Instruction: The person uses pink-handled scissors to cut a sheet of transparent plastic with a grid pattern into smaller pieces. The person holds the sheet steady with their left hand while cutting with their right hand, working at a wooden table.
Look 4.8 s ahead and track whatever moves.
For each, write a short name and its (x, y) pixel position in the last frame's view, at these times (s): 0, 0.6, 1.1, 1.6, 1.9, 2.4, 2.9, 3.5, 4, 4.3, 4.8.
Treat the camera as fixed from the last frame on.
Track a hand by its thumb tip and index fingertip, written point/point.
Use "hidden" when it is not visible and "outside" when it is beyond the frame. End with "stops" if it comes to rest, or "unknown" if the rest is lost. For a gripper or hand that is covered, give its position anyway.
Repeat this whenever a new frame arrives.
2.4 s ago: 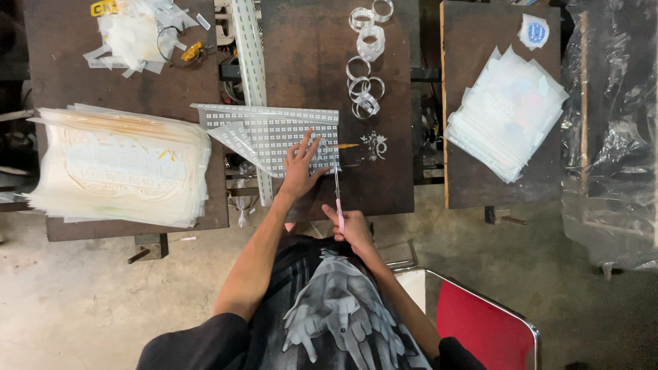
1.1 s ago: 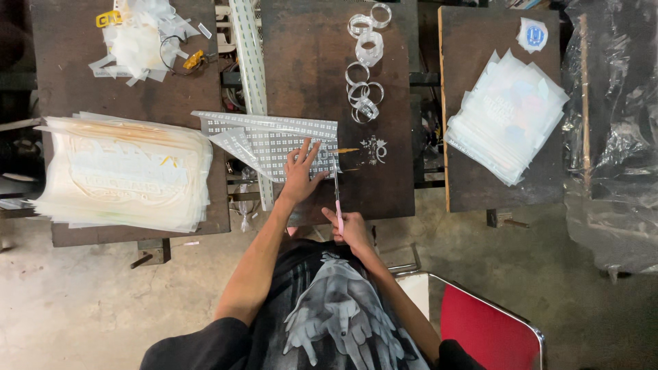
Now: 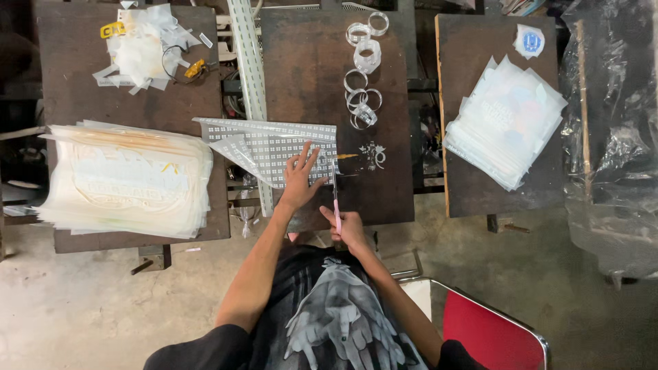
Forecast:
pink-handled scissors: (336, 205) (335, 203) (336, 199) (335, 195) (334, 194) (335, 192) (334, 190) (335, 189) (334, 186) stops
left hand: (327, 179)/(319, 148) (327, 178)/(320, 148) (327, 179)/(319, 148) (327, 178)/(319, 148) (327, 179)/(319, 149) (328, 178)/(319, 148) (327, 177)/(319, 148) (325, 177)/(318, 132) (325, 176)/(316, 121) stops
right hand: (319, 208)/(332, 225) (318, 207)/(330, 225) (317, 204)/(330, 220) (318, 198)/(331, 216) (315, 196)/(328, 216) (317, 195)/(330, 213) (316, 196)/(329, 213) (318, 193)/(330, 209) (317, 190)/(331, 208) (319, 192)/(331, 208) (319, 186)/(332, 204)

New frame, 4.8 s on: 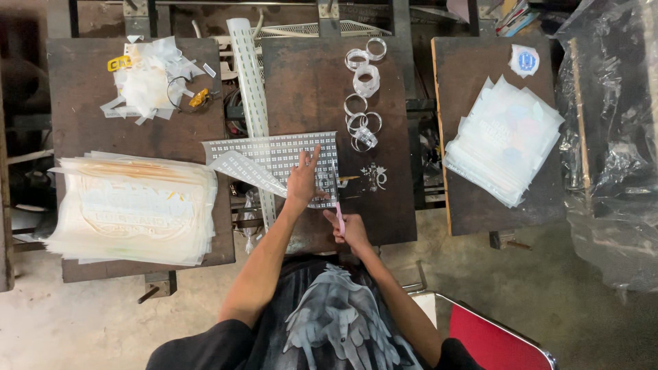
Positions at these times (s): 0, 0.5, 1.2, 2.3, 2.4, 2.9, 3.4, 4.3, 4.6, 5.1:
pink-handled scissors: (338, 207) (337, 205) (336, 200) (336, 195) (336, 195) (336, 192) (336, 190) (335, 186) (335, 182) (335, 179)
left hand: (327, 200)/(317, 145) (326, 200)/(316, 146) (325, 200)/(317, 146) (315, 191)/(318, 145) (317, 191)/(318, 145) (322, 198)/(316, 146) (310, 187)/(318, 145) (312, 190)/(318, 144) (310, 177)/(318, 136) (308, 176)/(318, 135)
right hand: (322, 210)/(335, 227) (321, 211)/(334, 227) (322, 207)/(333, 223) (322, 203)/(331, 216) (321, 202)/(331, 215) (321, 199)/(332, 212) (321, 196)/(332, 211) (323, 197)/(331, 207) (322, 191)/(332, 202) (321, 190)/(332, 202)

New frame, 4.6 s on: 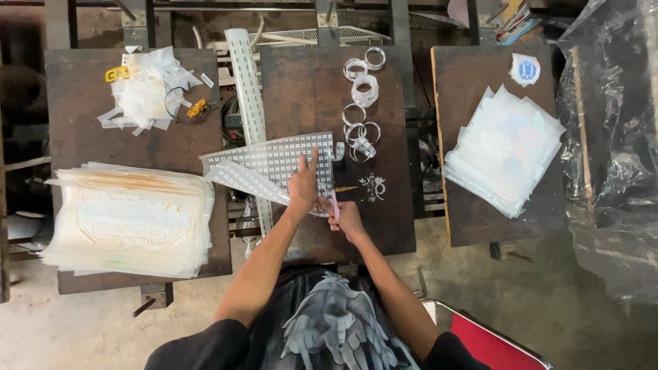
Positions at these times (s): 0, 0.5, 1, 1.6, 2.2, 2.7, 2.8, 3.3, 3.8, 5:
pink-handled scissors: (333, 193) (333, 191) (332, 185) (332, 182) (330, 180) (331, 175) (331, 175) (331, 170) (346, 195) (340, 260)
left hand: (308, 188)/(316, 147) (306, 187)/(316, 146) (305, 187)/(316, 146) (306, 187)/(315, 146) (308, 192)/(316, 145) (310, 188)/(317, 145) (309, 189)/(316, 146) (310, 187)/(316, 145) (327, 208)/(317, 168) (326, 216)/(308, 183)
right hand: (320, 202)/(330, 213) (319, 202)/(330, 214) (317, 194)/(323, 203) (320, 194)/(327, 204) (322, 198)/(326, 203) (318, 187)/(326, 198) (319, 187)/(326, 198) (319, 182)/(326, 192) (331, 206)/(346, 222) (323, 265)/(334, 283)

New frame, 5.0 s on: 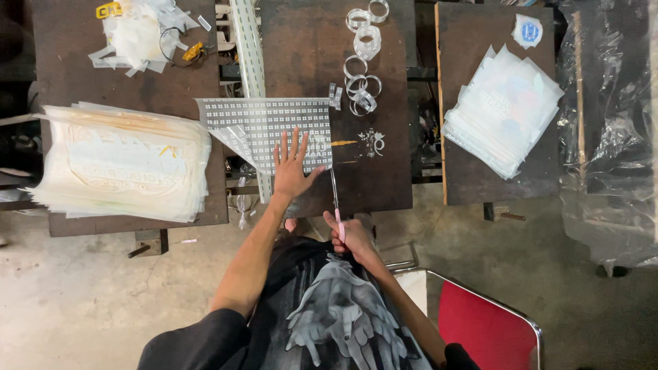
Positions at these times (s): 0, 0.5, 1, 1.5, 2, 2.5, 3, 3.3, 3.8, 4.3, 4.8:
right hand: (321, 213)/(331, 233) (317, 215)/(327, 235) (314, 222)/(327, 244) (315, 213)/(328, 232) (313, 216)/(326, 235) (311, 216)/(325, 235) (315, 212)/(324, 230) (313, 209)/(326, 228) (312, 211)/(323, 228) (313, 208)/(325, 225) (313, 203)/(325, 220)

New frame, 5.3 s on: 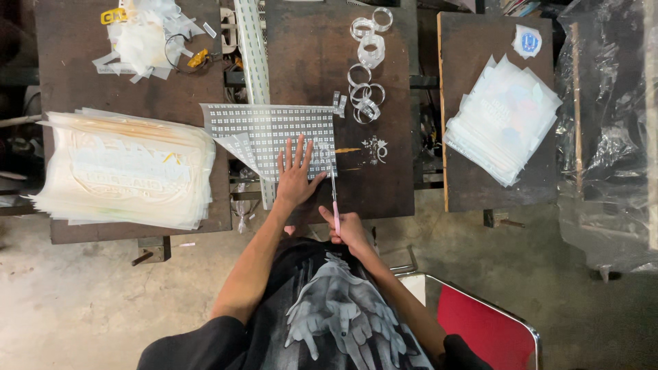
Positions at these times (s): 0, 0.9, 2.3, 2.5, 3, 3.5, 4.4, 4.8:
pink-handled scissors: (335, 205) (335, 200) (334, 195) (335, 192) (334, 191) stops
left hand: (327, 173)/(312, 140) (328, 173)/(311, 141) (328, 173)/(311, 140) (327, 173)/(311, 141) (327, 174)/(310, 146) (322, 178)/(313, 126) (321, 175)/(311, 118) (320, 175)/(312, 118)
right hand: (318, 208)/(330, 226) (318, 203)/(330, 221) (315, 200)/(328, 217) (318, 194)/(330, 211) (317, 195)/(328, 211) (314, 192)/(327, 209) (316, 190)/(330, 207) (322, 186)/(333, 207)

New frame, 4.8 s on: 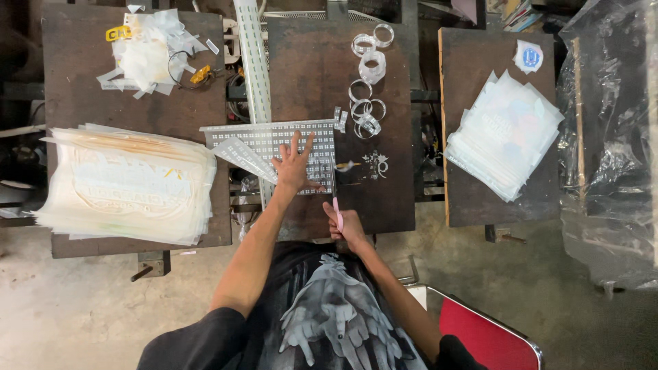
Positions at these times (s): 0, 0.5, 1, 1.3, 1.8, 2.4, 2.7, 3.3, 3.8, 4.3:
pink-handled scissors: (335, 202) (335, 204) (335, 199) (335, 199) (335, 198) (334, 193) (334, 192) (333, 187) (333, 186) (333, 182)
right hand: (321, 202)/(333, 223) (320, 208)/(333, 227) (320, 202)/(333, 220) (319, 201)/(332, 221) (317, 201)/(330, 220) (318, 197)/(331, 215) (319, 197)/(330, 214) (317, 190)/(327, 207) (317, 190)/(328, 206) (317, 185)/(327, 201)

